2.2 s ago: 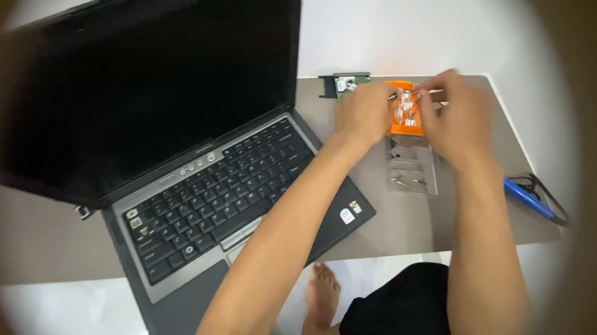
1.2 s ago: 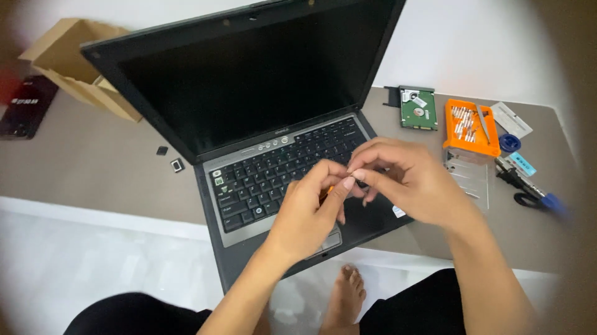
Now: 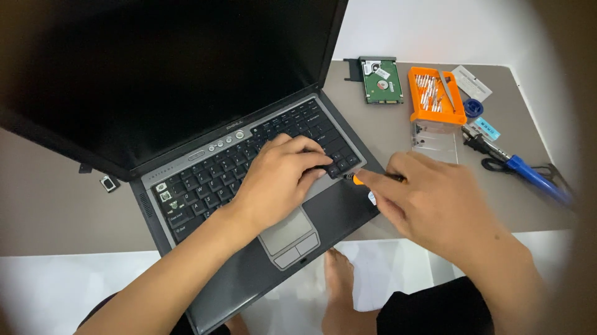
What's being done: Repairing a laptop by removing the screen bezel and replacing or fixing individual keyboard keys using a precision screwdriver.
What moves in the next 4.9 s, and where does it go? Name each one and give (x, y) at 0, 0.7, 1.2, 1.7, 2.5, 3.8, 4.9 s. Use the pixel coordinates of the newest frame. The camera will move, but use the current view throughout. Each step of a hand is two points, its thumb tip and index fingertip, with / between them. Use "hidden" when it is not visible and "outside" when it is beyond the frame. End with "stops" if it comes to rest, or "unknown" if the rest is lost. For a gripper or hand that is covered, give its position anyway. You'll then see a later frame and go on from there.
orange and black precision screwdriver: (371, 178) (362, 197) (352, 196) (374, 201) (380, 199) (361, 197) (358, 198)
metal screwdriver bit: (314, 156) (337, 176) (339, 177) (341, 178) (350, 178) hidden (340, 176)
black square keycap: (334, 171) hidden hidden (334, 167) hidden (343, 168) (304, 155)
left hand: (320, 171)/(332, 162) (332, 174)/(330, 170) (317, 170)/(316, 182) (331, 167)/(338, 163) (315, 177)/(332, 173) (318, 174)/(326, 175) (315, 155)/(307, 149)
right hand: (378, 189)/(363, 176) (367, 210)/(355, 192) (359, 217)/(348, 188) (373, 211)/(363, 186) (379, 209)/(370, 185) (362, 203)/(359, 179) (357, 204)/(354, 180)

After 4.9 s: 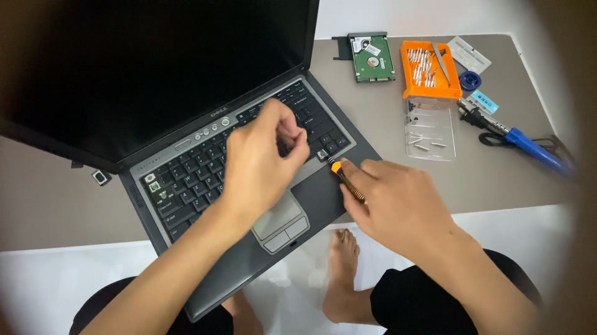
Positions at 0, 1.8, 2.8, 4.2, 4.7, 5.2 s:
orange and black precision screwdriver: (347, 181) (356, 146) (345, 156) (297, 201) (270, 205) (291, 184)
metal screwdriver bit: (328, 159) (337, 168) (323, 175) (277, 192) (272, 193) (268, 194)
black square keycap: (288, 140) (75, 227) (74, 187) stops
left hand: (300, 139)/(290, 133) (75, 236)/(71, 223) (65, 189)/(82, 220) (256, 195)/(259, 176) (253, 185)/(247, 193) (249, 188)/(259, 183)
right hand: (346, 187)/(342, 163) (331, 142)/(337, 135) (341, 163)/(326, 141) (293, 204)/(289, 193) (275, 213)/(276, 204) (287, 193)/(305, 199)

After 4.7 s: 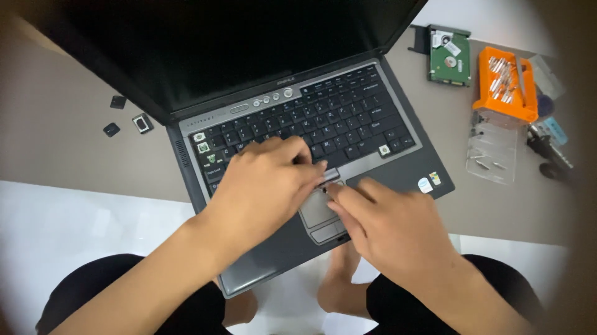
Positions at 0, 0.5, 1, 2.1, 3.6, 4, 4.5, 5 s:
orange and black precision screwdriver: (330, 195) (356, 178) (345, 195) (394, 205) (316, 199) (335, 210) (336, 207) (320, 204)
metal screwdriver bit: (334, 182) (327, 182) (329, 183) (357, 186) (307, 192) (311, 191) hidden hidden
left hand: (320, 170)/(308, 177) (312, 172)/(322, 168) (320, 184)/(324, 166) (283, 180)/(303, 165) (288, 183)/(288, 183) (301, 190)/(298, 186) (265, 201)/(278, 209) (269, 193)/(272, 211)
right hand: (337, 205)/(336, 196) (350, 186)/(368, 196) (346, 200)/(341, 189) (377, 208)/(372, 189) (320, 209)/(320, 199) (330, 211)/(329, 197) (330, 207)/(326, 197) (320, 210)/(321, 198)

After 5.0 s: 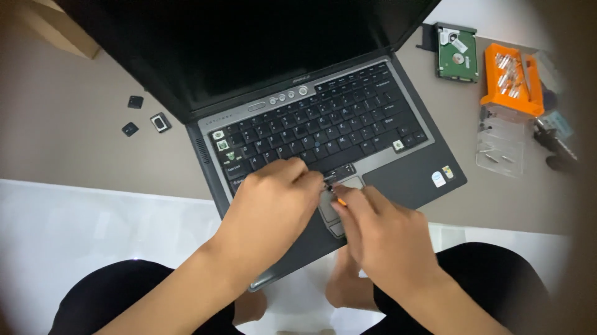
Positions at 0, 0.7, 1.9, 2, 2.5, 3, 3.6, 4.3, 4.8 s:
orange and black precision screwdriver: (340, 200) (408, 134) (366, 187) (370, 187) (377, 179) (407, 146) (387, 178) (367, 187) (320, 192)
metal screwdriver bit: hidden (384, 118) (340, 197) (346, 198) (359, 188) (387, 143) (362, 187) (341, 199) (292, 204)
left hand: (289, 190)/(295, 207) (282, 140)/(285, 141) (278, 138)/(284, 138) (278, 138)/(283, 140) (278, 139)/(283, 141) (282, 136)/(284, 139) (287, 135)/(286, 137) (284, 135)/(286, 137) (278, 136)/(280, 137)
right hand: (341, 206)/(341, 194) (387, 142)/(394, 119) (354, 191)/(333, 186) (357, 189)/(335, 187) (362, 179)/(343, 174) (376, 149)/(371, 140) (371, 180)/(349, 168) (354, 183)/(326, 175) (324, 182)/(305, 179)

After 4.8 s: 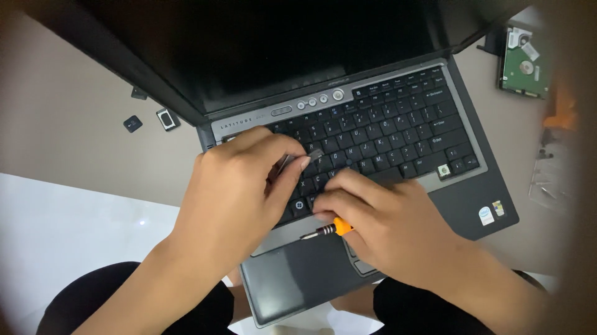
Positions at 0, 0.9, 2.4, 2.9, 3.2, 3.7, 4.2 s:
orange and black precision screwdriver: (341, 226) (385, 203) (399, 219) (384, 233) (381, 240) (389, 232) (427, 198)
metal screwdriver bit: (308, 236) (348, 201) (367, 226) (352, 241) (352, 247) (357, 238) (411, 194)
gray mouse button cover: (312, 155) (320, 153) (317, 155) (316, 155) (315, 155) (314, 156) (339, 178)
gray mouse button cover: (279, 167) (286, 165) (284, 166) (283, 166) (281, 166) (282, 167) (305, 181)
left hand: (299, 159)/(301, 159) (307, 158)/(309, 158) (303, 157)/(303, 161) (304, 158)/(306, 158) (302, 157)/(303, 158) (301, 158)/(303, 158) (328, 184)/(326, 191)
right hand: (347, 213)/(325, 210) (360, 213)/(356, 201) (388, 223)/(354, 209) (389, 220)/(356, 211) (389, 219)/(356, 213) (395, 215)/(353, 210) (379, 192)/(373, 172)

